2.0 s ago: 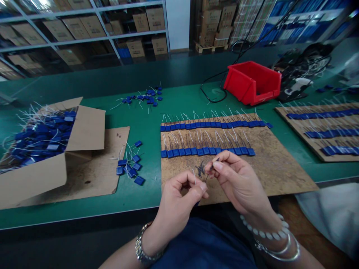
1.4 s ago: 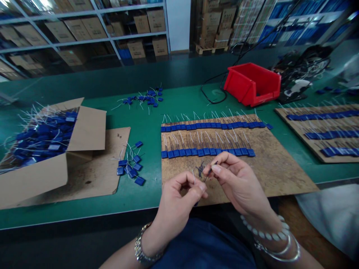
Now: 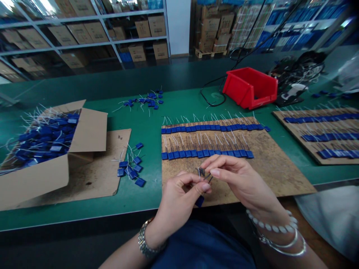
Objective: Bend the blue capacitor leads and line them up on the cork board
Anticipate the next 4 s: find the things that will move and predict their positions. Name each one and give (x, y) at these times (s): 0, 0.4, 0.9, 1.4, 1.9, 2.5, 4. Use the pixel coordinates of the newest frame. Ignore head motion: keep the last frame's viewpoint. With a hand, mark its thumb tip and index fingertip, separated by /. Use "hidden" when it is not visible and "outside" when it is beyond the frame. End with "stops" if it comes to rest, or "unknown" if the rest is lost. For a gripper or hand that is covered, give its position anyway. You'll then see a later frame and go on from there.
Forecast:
blue capacitor with wire leads: (200, 201) (202, 211) (203, 215) (203, 215) (203, 215) (200, 199) (202, 185)
thin black sleeve: (210, 179) (218, 183) (221, 189) (221, 189) (221, 189) (214, 178) hidden
thin black sleeve: hidden (207, 164) (207, 168) (206, 169) (207, 170) (202, 172) hidden
left hand: (210, 182)/(210, 189) (217, 188)/(214, 195) (223, 194)/(219, 200) (222, 194)/(218, 201) (221, 194)/(218, 201) (209, 182)/(210, 188) (197, 163)/(191, 166)
right hand: (209, 171)/(210, 173) (213, 158)/(213, 162) (211, 159)/(211, 162) (207, 164)/(207, 166) (209, 165)/(208, 167) (222, 173)/(208, 145) (204, 184)/(199, 183)

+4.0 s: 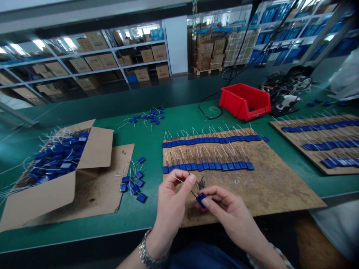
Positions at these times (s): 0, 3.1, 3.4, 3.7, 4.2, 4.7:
blue capacitor with wire leads: (201, 200) hidden (251, 164) stops
blue capacitor with wire leads: (141, 198) (136, 201) (151, 202) (183, 205) (191, 213) (176, 212)
left hand: (195, 177)/(190, 180) (145, 201)/(138, 199) (164, 206)/(158, 198) (196, 216)/(181, 196) (192, 198)/(191, 204) (182, 197)/(182, 204)

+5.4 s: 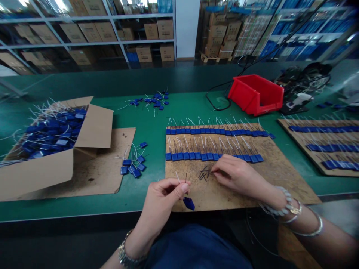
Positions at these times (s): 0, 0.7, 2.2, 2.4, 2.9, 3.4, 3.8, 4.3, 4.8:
blue capacitor with wire leads: (189, 203) (210, 218) (208, 212) (210, 215) (212, 220) (211, 220) (211, 220) (211, 220) (207, 195)
thin black sleeve: hidden (216, 180) (211, 180) (215, 182) (218, 186) (217, 186) (217, 186) (217, 186) (207, 170)
thin black sleeve: hidden hidden hidden hidden (211, 174) (211, 174) (211, 175) (212, 175) (198, 172)
left hand: (189, 184)/(188, 189) (216, 191)/(214, 201) (213, 186)/(211, 198) (217, 190)/(214, 200) (221, 196)/(216, 205) (219, 194)/(215, 204) (220, 195)/(215, 205) (219, 195)/(216, 205) (209, 179)/(207, 184)
right hand: (217, 172)/(215, 175) (219, 172)/(221, 175) (215, 180)/(217, 181) (220, 170)/(223, 170) (212, 171)/(215, 171) (212, 169)/(216, 170) (211, 170)/(215, 172) (211, 173)/(214, 174) (207, 206)/(202, 178)

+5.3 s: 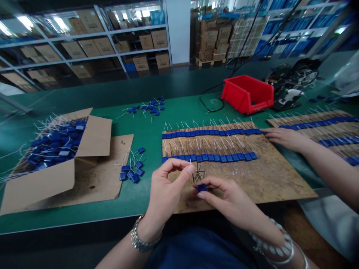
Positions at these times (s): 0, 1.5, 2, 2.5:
blue capacitor with wire leads: (202, 188) (199, 184) (204, 182) (215, 173)
left hand: (193, 166)/(189, 168) (192, 169)/(189, 174) (201, 175)/(201, 175) (203, 175)/(196, 165)
right hand: (198, 194)/(195, 191) (197, 188)/(199, 187) (201, 186)/(200, 184) (216, 175)/(214, 171)

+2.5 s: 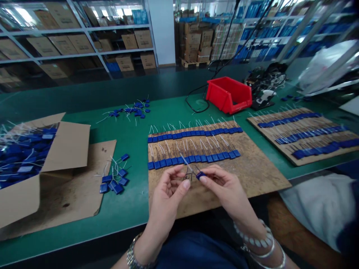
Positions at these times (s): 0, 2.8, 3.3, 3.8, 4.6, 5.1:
blue capacitor with wire leads: (201, 176) (243, 152) stops
blue capacitor with wire leads: (118, 189) hidden hidden hidden (146, 168) (146, 169)

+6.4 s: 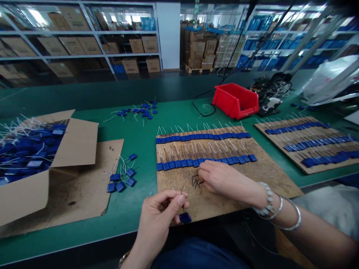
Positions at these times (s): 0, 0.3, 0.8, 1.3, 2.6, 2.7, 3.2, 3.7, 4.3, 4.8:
blue capacitor with wire leads: (185, 218) (193, 222) (209, 225) (208, 227) (211, 234) (213, 238) (212, 238) (208, 229) (208, 196) (211, 193)
thin black sleeve: hidden (218, 169) (212, 190) (213, 194) (222, 202) (224, 203) (224, 205) (222, 202) (208, 172) hidden
thin black sleeve: hidden hidden hidden hidden (209, 187) (211, 188) (211, 190) (211, 198) (186, 174) hidden
left hand: (185, 196)/(183, 201) (195, 194)/(193, 200) (213, 197)/(211, 207) (215, 199)/(213, 208) (224, 203)/(221, 213) (225, 204)/(223, 215) (226, 208)/(222, 217) (223, 205)/(216, 213) (203, 174)/(203, 180) (194, 169)/(189, 165)
right hand: (207, 179)/(205, 182) (219, 174)/(218, 170) (215, 185)/(217, 187) (215, 186)/(219, 189) (213, 183)/(211, 181) (210, 182)/(209, 180) (208, 186)/(207, 186) (216, 188)/(202, 192) (204, 203)/(201, 205) (207, 196)/(205, 202)

